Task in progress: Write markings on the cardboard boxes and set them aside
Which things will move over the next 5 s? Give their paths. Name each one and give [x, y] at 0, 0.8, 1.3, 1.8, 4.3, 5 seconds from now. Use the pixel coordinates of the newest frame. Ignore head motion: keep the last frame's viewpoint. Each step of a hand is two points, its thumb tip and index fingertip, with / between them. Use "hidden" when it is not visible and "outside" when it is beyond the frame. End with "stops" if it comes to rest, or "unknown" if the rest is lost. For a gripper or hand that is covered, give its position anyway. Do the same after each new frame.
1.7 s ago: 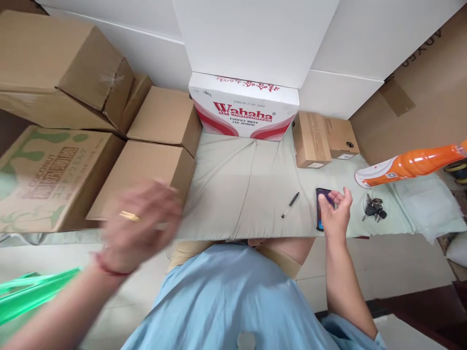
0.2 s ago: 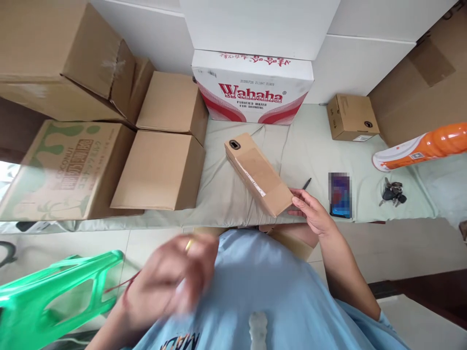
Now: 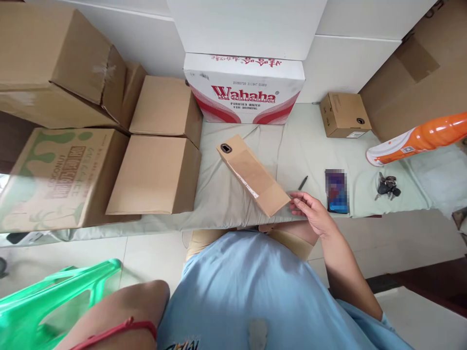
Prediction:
long taped cardboard box: [253, 176] [253, 176] [256, 177] [271, 202] [264, 193] [277, 175]
pen with black grip: [302, 185] [327, 187] [346, 189] [337, 191] [289, 186] hidden
right hand: [293, 199]/[290, 196] [301, 191]/[297, 191] [340, 180]/[340, 178] [333, 179]/[325, 175] [284, 193]/[276, 193] [275, 211]/[277, 186]

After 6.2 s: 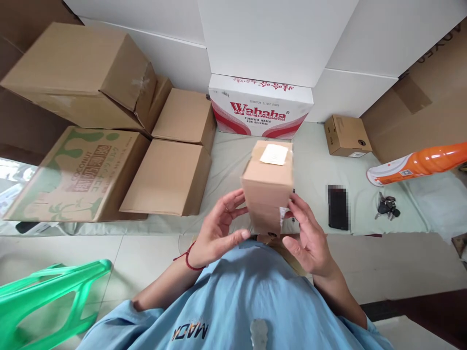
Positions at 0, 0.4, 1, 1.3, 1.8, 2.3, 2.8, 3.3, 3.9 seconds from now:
long taped cardboard box: [269, 185] [255, 199] [255, 193] [256, 194] [268, 183] [263, 210] [257, 209] stops
pen with black grip: hidden hidden [294, 203] [294, 203] [307, 204] [353, 195] [283, 159] [273, 168] [269, 168]
left hand: [247, 229]/[244, 191] [240, 194]/[229, 190] [248, 220]/[266, 206] [240, 199]/[273, 188] [270, 194]/[262, 164] [270, 209]/[265, 186] [267, 208]/[265, 187] [262, 208]/[265, 188] [262, 207]/[265, 190]
right hand: [283, 238]/[284, 201] [263, 201]/[252, 181] [291, 202]/[295, 194] [295, 207]/[292, 197] [300, 214]/[294, 209] [336, 184]/[334, 183] [274, 149]/[266, 154] [257, 164]/[256, 167] [254, 163]/[254, 167]

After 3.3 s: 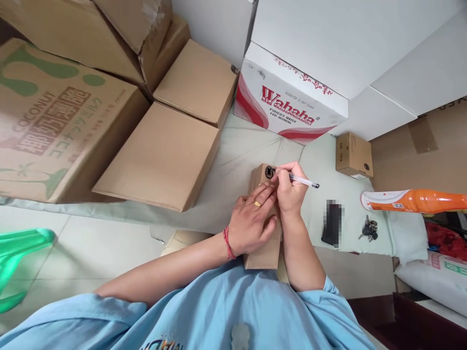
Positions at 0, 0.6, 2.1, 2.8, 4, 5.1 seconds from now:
pen with black grip: [296, 178] [291, 176] [295, 181] [292, 178] [297, 182] [304, 212]
right hand: [280, 170]/[278, 173] [277, 167]/[275, 171] [280, 174]/[279, 183] [277, 167]/[275, 171] [282, 174]/[282, 182] [322, 221]/[339, 218]

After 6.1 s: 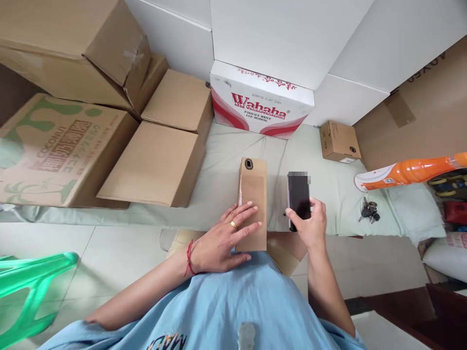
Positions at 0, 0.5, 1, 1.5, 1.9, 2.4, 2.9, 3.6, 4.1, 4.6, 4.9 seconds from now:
long taped cardboard box: [252, 204] [250, 212] [240, 201] [216, 195] [215, 196] [165, 133] [151, 106] stops
small flat cardboard box with round logo: [339, 142] [339, 142] [339, 142] [339, 142] [339, 142] [339, 142] [339, 142] [339, 141] [315, 168] [244, 195] [252, 190]
black smartphone: [298, 200] [249, 184] [292, 188] [319, 205] stops
left hand: [252, 259]/[263, 226] [253, 251]/[262, 228] [224, 245]/[235, 224] [221, 220]/[206, 209] [218, 219]/[200, 211] [164, 184]/[153, 187] unknown
right hand: [289, 208]/[306, 201] [239, 202]/[262, 182] [278, 199]/[302, 188] [308, 210]/[327, 209] [292, 212]/[288, 210] [292, 213]/[287, 214] [322, 201]/[321, 197] [328, 145]/[350, 145] [317, 185]/[333, 164] [274, 208]/[276, 197] [277, 213]/[273, 206]

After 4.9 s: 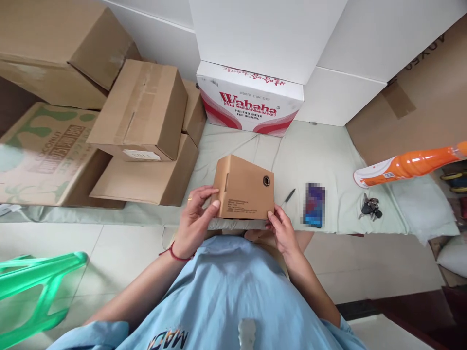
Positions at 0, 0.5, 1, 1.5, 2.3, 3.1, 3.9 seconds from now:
small flat cardboard box with round logo: [244, 189] [253, 194] [243, 193] [247, 194] [263, 201] [247, 196] [245, 205]
left hand: [222, 205]/[223, 195] [227, 204]/[217, 204] [214, 195]/[220, 196] [207, 193]/[219, 197] [222, 223]/[235, 213] [208, 192]/[211, 203] unknown
right hand: [268, 211]/[267, 204] [281, 216]/[280, 202] [260, 239]/[269, 207] [271, 226]/[279, 201] [302, 212]/[295, 200] [282, 220]/[281, 203] [292, 207]/[288, 197]

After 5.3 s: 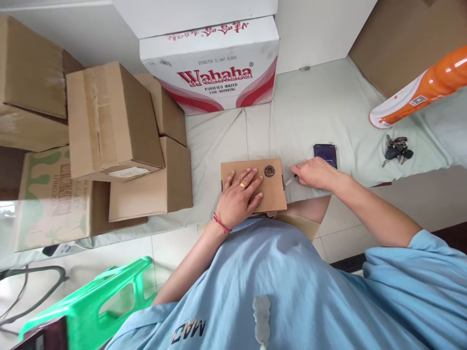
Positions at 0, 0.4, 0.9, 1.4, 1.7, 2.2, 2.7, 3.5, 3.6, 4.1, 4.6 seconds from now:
pen with black grip: [293, 176] [319, 162] [287, 177] [282, 176] [281, 177] [284, 181] [281, 177] [288, 177] stops
right hand: [303, 174]/[298, 174] [307, 160]/[308, 161] [279, 172]/[277, 171] [274, 172]/[273, 171] [273, 174]/[271, 173] [275, 177]/[273, 178] [274, 173]/[272, 172] [280, 172]/[278, 171] [280, 172]/[278, 171] [283, 173]/[280, 173] [283, 176]/[280, 177]

